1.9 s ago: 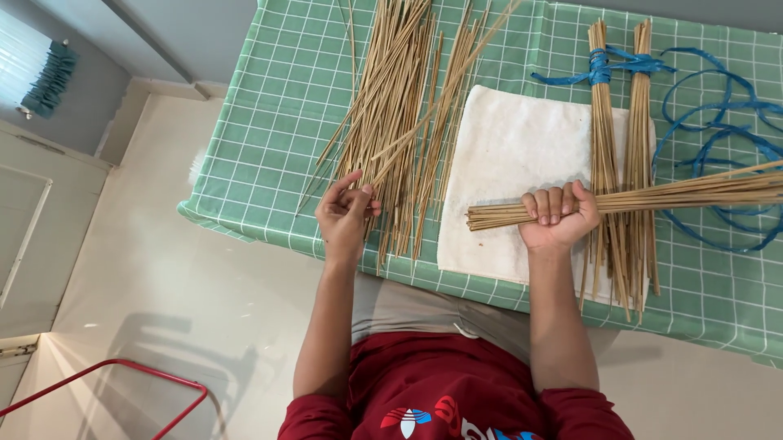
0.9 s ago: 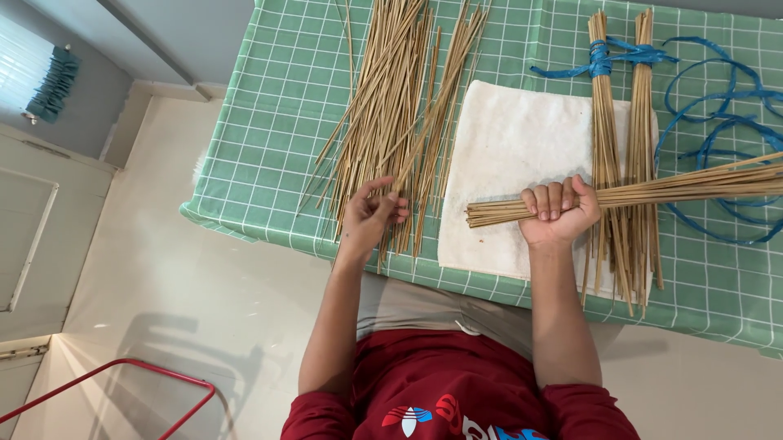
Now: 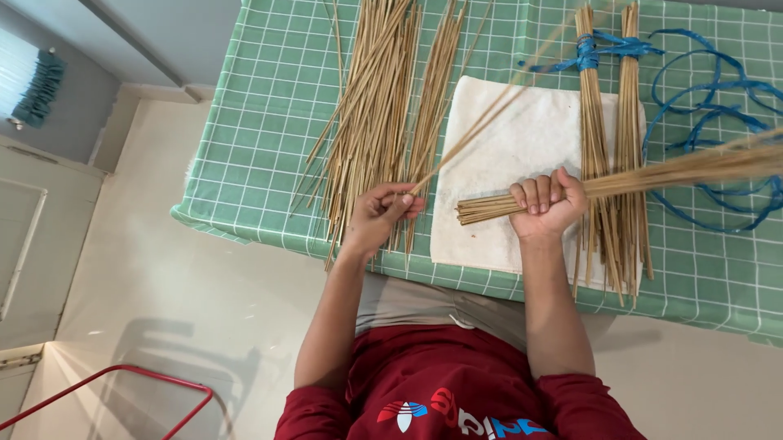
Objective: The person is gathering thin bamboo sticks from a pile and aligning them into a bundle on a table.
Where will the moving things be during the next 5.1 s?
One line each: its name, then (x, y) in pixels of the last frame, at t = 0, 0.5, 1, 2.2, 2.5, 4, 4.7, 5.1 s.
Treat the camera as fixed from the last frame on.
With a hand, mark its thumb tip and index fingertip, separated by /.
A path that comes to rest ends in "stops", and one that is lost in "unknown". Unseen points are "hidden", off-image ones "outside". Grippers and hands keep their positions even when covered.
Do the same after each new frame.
bundle of thin bamboo sticks: (624, 183) (658, 164) (647, 184) (645, 185) (657, 196) (670, 199) (673, 189) (679, 197)
few thin bamboo sticks: (495, 108) (646, 167) (634, 184) hidden hidden hidden hidden hidden
left hand: (410, 196)/(414, 185) (470, 207)/(483, 204) (464, 197)/(479, 190) (447, 181)/(464, 169) (404, 173)/(417, 156) (453, 169)/(509, 145) (452, 165)/(502, 187) (494, 201)/(483, 159)
right hand: (561, 172)/(556, 200) (581, 169)/(548, 174) (568, 173)/(551, 196) (590, 171)/(572, 200) (599, 174)/(587, 210) (596, 174)/(588, 212) (576, 173)/(573, 210) (598, 174)/(594, 207)

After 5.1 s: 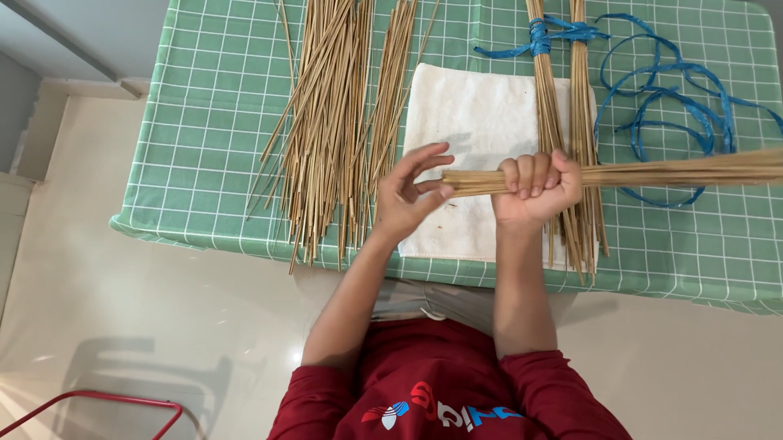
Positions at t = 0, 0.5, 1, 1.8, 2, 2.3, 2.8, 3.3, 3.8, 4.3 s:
bundle of thin bamboo sticks: (630, 175) (633, 187) (632, 191) (634, 184) (634, 182) (636, 179) (641, 185) (639, 191) stops
left hand: (457, 189)/(443, 146) (455, 190)/(439, 156) (452, 189)/(444, 177) (455, 197)/(460, 180) (458, 199)/(457, 183) (461, 210)/(440, 161) (452, 199)/(442, 176) (455, 201)/(452, 184) (465, 210)/(445, 178) (458, 209)/(455, 188)
right hand: (555, 156)/(553, 189) (570, 159)/(561, 194) (572, 163)/(561, 198) (575, 163)/(567, 198) (572, 164)/(565, 197) (575, 167)/(573, 199) (581, 169)/(578, 197) (582, 172)/(577, 203) (588, 168)/(579, 199) (593, 171)/(581, 203)

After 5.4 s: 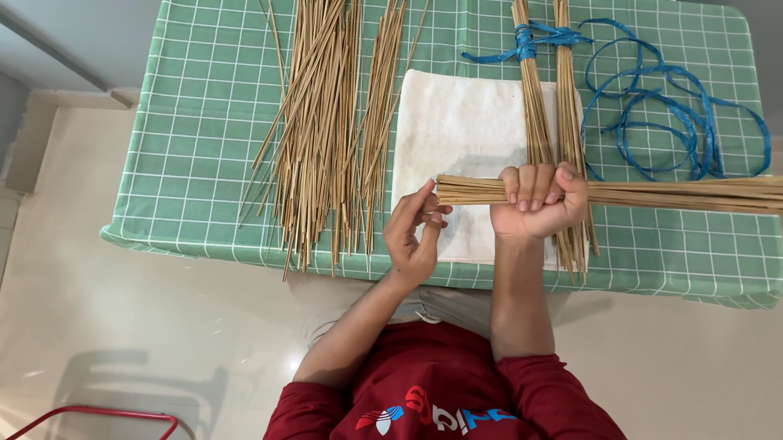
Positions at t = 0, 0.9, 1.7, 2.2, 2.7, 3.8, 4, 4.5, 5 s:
bundle of thin bamboo sticks: (624, 194) (626, 197) (620, 193) (587, 178) (578, 183) (563, 175) (561, 175) (550, 178) (554, 163)
left hand: (432, 211)/(430, 183) (455, 233)/(435, 188) (427, 224)/(419, 164) (427, 215)/(422, 160) (434, 205)/(446, 211) (371, 197)/(368, 163) (370, 193)/(363, 161) (354, 172)/(352, 143) (367, 159)/(365, 144)
right hand: (561, 174)/(553, 203) (566, 177)/(557, 207) (561, 173)/(552, 203) (503, 172)/(502, 200) (509, 180)/(504, 212) (493, 159)/(483, 185) (493, 155)/(480, 186) (501, 144)/(477, 172) (492, 147)/(478, 177)

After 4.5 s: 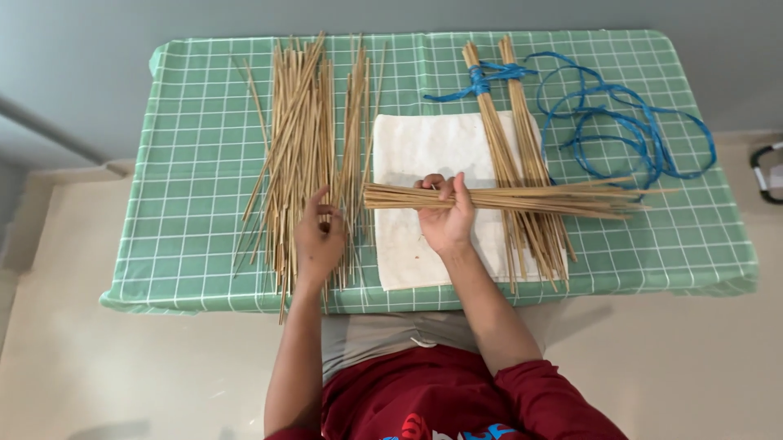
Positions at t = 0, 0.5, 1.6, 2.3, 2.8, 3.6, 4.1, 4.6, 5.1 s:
bundle of thin bamboo sticks: (511, 198) (513, 184) (519, 183) (526, 169) (547, 161) (563, 166) (563, 190) (557, 201) (559, 196)
single thin bamboo stick: hidden (349, 110) (468, 166) (538, 175) (560, 189) hidden hidden hidden hidden
left hand: (332, 215)/(327, 189) (343, 202)/(339, 189) (388, 207)/(395, 200) (416, 231)/(413, 221) (403, 229)/(403, 230) (364, 224)/(404, 207) (369, 223)/(404, 202) (368, 210)/(412, 228) (379, 209)/(408, 215)
right hand: (463, 173)/(446, 201) (456, 176)/(448, 205) (455, 182)/(448, 207) (494, 179)/(458, 216) (535, 189)/(475, 212) (485, 178)/(482, 215) (484, 189)/(483, 223) (472, 200)/(475, 234) (496, 199)/(480, 235)

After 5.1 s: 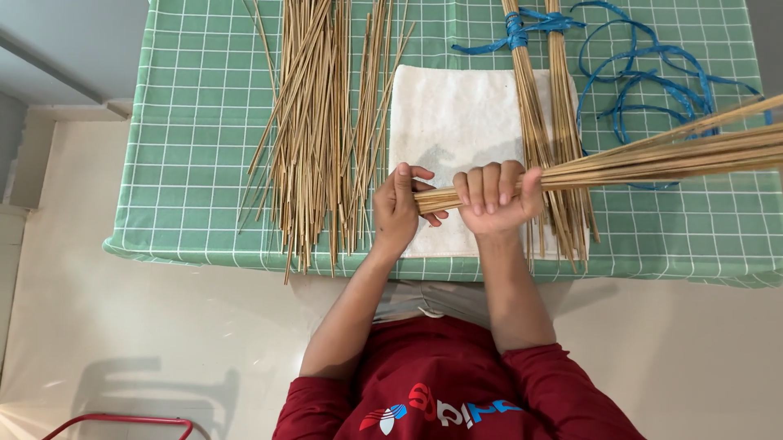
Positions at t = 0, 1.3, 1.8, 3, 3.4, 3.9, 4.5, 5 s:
bundle of thin bamboo sticks: (606, 167) (597, 171) (598, 175) (589, 173) (590, 167) (594, 164) (591, 164) (614, 173)
left hand: (399, 168)/(430, 177) (400, 188)/(432, 136) (400, 194)/(407, 127) (401, 201)/(403, 128) (438, 197)/(451, 170) (399, 195)/(434, 155) (389, 195)/(428, 153) (392, 184)/(418, 160)
right hand: (532, 165)/(508, 204) (518, 185)/(513, 211) (518, 190)/(511, 214) (500, 178)/(496, 203) (498, 179)/(497, 204) (501, 177)/(502, 202) (496, 177)/(495, 203) (528, 170)/(522, 198)

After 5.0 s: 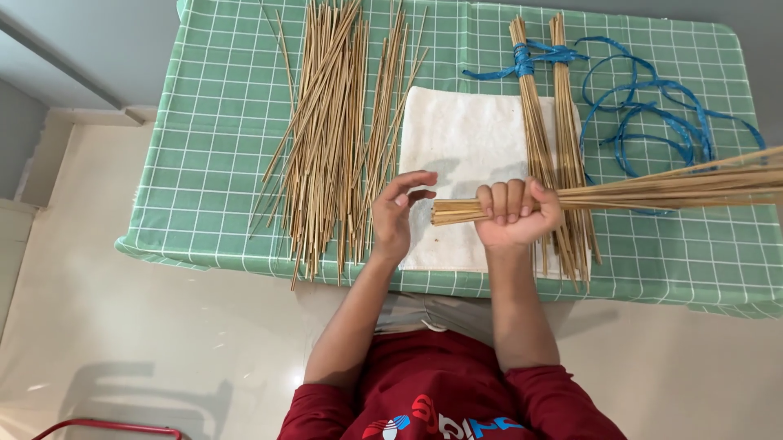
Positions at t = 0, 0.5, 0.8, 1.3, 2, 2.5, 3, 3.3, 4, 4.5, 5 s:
bundle of thin bamboo sticks: (618, 194) (628, 195) (635, 201) (630, 208) (631, 211) (634, 213) (622, 212) (615, 205) (582, 188) stops
left hand: (405, 195)/(430, 174) (460, 240)/(459, 192) (446, 220)/(447, 196) (448, 214)/(445, 204) (447, 215)/(449, 202) (458, 231)/(455, 202) (460, 238)/(446, 188) (445, 230)/(446, 191) (333, 205)/(328, 202) (322, 186)/(323, 183) (314, 216)/(306, 179)
right hand: (535, 188)/(529, 215) (555, 186)/(548, 213) (566, 186)/(555, 216) (566, 188)/(554, 219) (569, 188)/(557, 218) (575, 190)/(561, 220) (558, 195)/(546, 220) (559, 193)/(547, 218) (530, 178)/(524, 204) stops

